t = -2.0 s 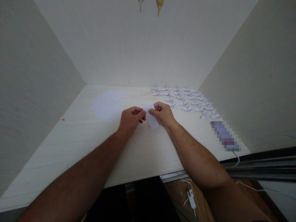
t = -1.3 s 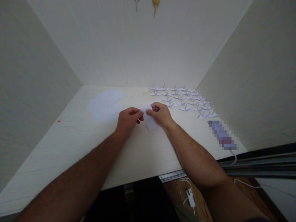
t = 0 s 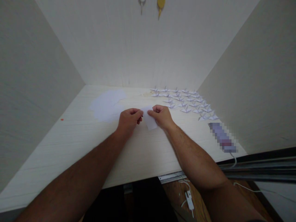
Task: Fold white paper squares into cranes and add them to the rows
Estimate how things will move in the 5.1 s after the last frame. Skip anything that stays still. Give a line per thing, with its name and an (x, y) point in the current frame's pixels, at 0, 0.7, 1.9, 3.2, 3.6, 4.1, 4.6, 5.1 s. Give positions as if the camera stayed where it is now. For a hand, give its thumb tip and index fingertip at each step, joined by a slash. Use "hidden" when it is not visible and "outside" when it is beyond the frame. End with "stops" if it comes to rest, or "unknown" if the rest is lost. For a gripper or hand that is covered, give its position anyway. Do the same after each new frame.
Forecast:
folded white paper: (149, 118) (144, 115) (144, 113) (141, 116) (144, 122) (144, 122) (148, 120) (148, 120)
left hand: (144, 112)/(142, 114) (139, 109)/(138, 111) (138, 108)/(135, 110) (136, 107)/(134, 109) (144, 112)/(141, 114) (145, 114)/(145, 115) (147, 116)/(147, 115) (146, 116)/(146, 116)
right hand: (147, 112)/(151, 113) (145, 111)/(148, 117) (144, 112)/(150, 120) (149, 113)/(152, 124) (149, 120)/(147, 119) (148, 119)/(151, 120) (149, 115)/(152, 117) (149, 115)/(152, 117)

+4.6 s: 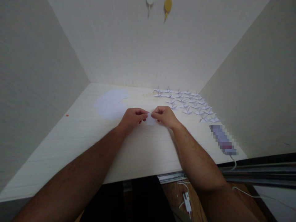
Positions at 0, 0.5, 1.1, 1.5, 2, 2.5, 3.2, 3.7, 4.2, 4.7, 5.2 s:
folded white paper: (150, 119) (151, 119) (150, 120) (150, 120) (149, 119) (148, 114) (148, 114) (145, 113) (143, 109) (145, 111) (145, 117)
left hand: (149, 116)/(149, 115) (149, 116)/(149, 115) (148, 115)/(149, 116) (149, 114)/(148, 117) (147, 113)/(146, 116) (145, 109)/(145, 112) (144, 109)/(144, 111) (141, 107)/(142, 110) (136, 104)/(136, 106) (138, 105)/(138, 110) (144, 110)/(148, 111)
right hand: (151, 115)/(154, 116) (152, 115)/(154, 117) (151, 114)/(154, 117) (151, 114)/(154, 117) (150, 112)/(155, 117) (148, 110)/(151, 111) (149, 109)/(150, 112) (147, 110)/(149, 116) (149, 111)/(150, 116) (149, 112)/(151, 116) (150, 115)/(152, 119)

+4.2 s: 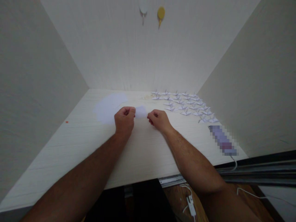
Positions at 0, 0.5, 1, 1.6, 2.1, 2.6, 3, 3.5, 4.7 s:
folded white paper: (141, 112) (143, 115) (143, 120) (144, 120) (145, 120) (146, 121) (143, 123) stops
left hand: (134, 108)/(134, 110) (136, 109)/(136, 114) (142, 113)/(146, 114) (143, 115)/(143, 114) (142, 116)/(143, 116) (144, 118)/(144, 119) (142, 118)/(141, 119) stops
right hand: (148, 114)/(148, 119) (147, 115)/(149, 119) (147, 119)/(150, 122) (147, 116)/(149, 120) (149, 114)/(150, 119) (150, 113)/(151, 118) (148, 118)/(145, 117) (150, 120)/(146, 119) (148, 120)/(147, 118)

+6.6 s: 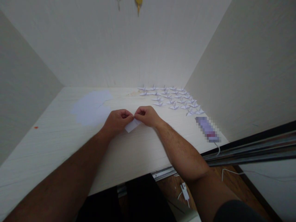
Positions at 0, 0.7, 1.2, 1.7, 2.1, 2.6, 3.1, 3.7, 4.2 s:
folded white paper: (133, 125) (131, 123) (129, 122) (129, 117) (135, 111) (135, 118) (131, 120) (132, 115) (132, 115)
left hand: (134, 117)/(132, 119) (131, 116)/(129, 118) (130, 114)/(128, 116) (127, 111)/(128, 111) (131, 113)/(129, 114) (129, 116)/(130, 119) (127, 115)/(126, 118) (127, 113)/(125, 115) (128, 112)/(129, 112)
right hand: (135, 116)/(136, 117) (136, 115)/(138, 119) (138, 114)/(141, 118) (138, 112)/(141, 116) (139, 105)/(138, 114) (136, 112)/(136, 115) (135, 116)/(132, 115) (135, 113)/(135, 108) (135, 112)/(138, 113)

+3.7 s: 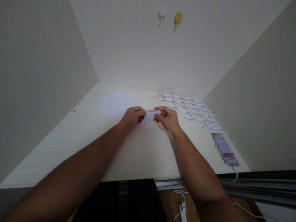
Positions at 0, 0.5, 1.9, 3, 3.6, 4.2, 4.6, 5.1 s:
left hand: (147, 113)/(145, 115) (148, 113)/(149, 113) (151, 114)/(155, 114) (152, 115)/(151, 115) (148, 116)/(148, 117) stops
right hand: (154, 115)/(154, 110) (155, 114)/(156, 116) (157, 111)/(158, 114) (155, 112)/(156, 113) (154, 115)/(154, 117) (155, 117)/(151, 116) stops

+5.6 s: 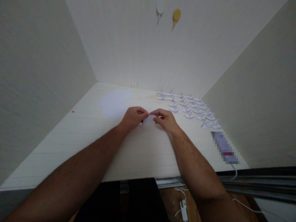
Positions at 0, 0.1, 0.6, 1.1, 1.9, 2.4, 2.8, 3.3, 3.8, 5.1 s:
folded white paper: (148, 120) (149, 120) (148, 122) (148, 122) (147, 119) (149, 115) (153, 115) (153, 115) (153, 113) (154, 113)
left hand: (150, 115)/(148, 116) (150, 116)/(148, 117) (151, 117)/(149, 118) (149, 116)/(148, 118) (147, 114)/(145, 116) (147, 111)/(145, 111) (153, 117)/(152, 112) (154, 118)/(153, 111) (154, 117)/(150, 110) (152, 114)/(149, 113)
right hand: (154, 118)/(151, 115) (152, 117)/(152, 115) (152, 117)/(155, 120) (152, 118)/(156, 121) (151, 117)/(157, 121) (151, 118)/(153, 115) (153, 115)/(153, 110) (152, 115)/(153, 111) (156, 115)/(153, 112) (152, 113)/(150, 114)

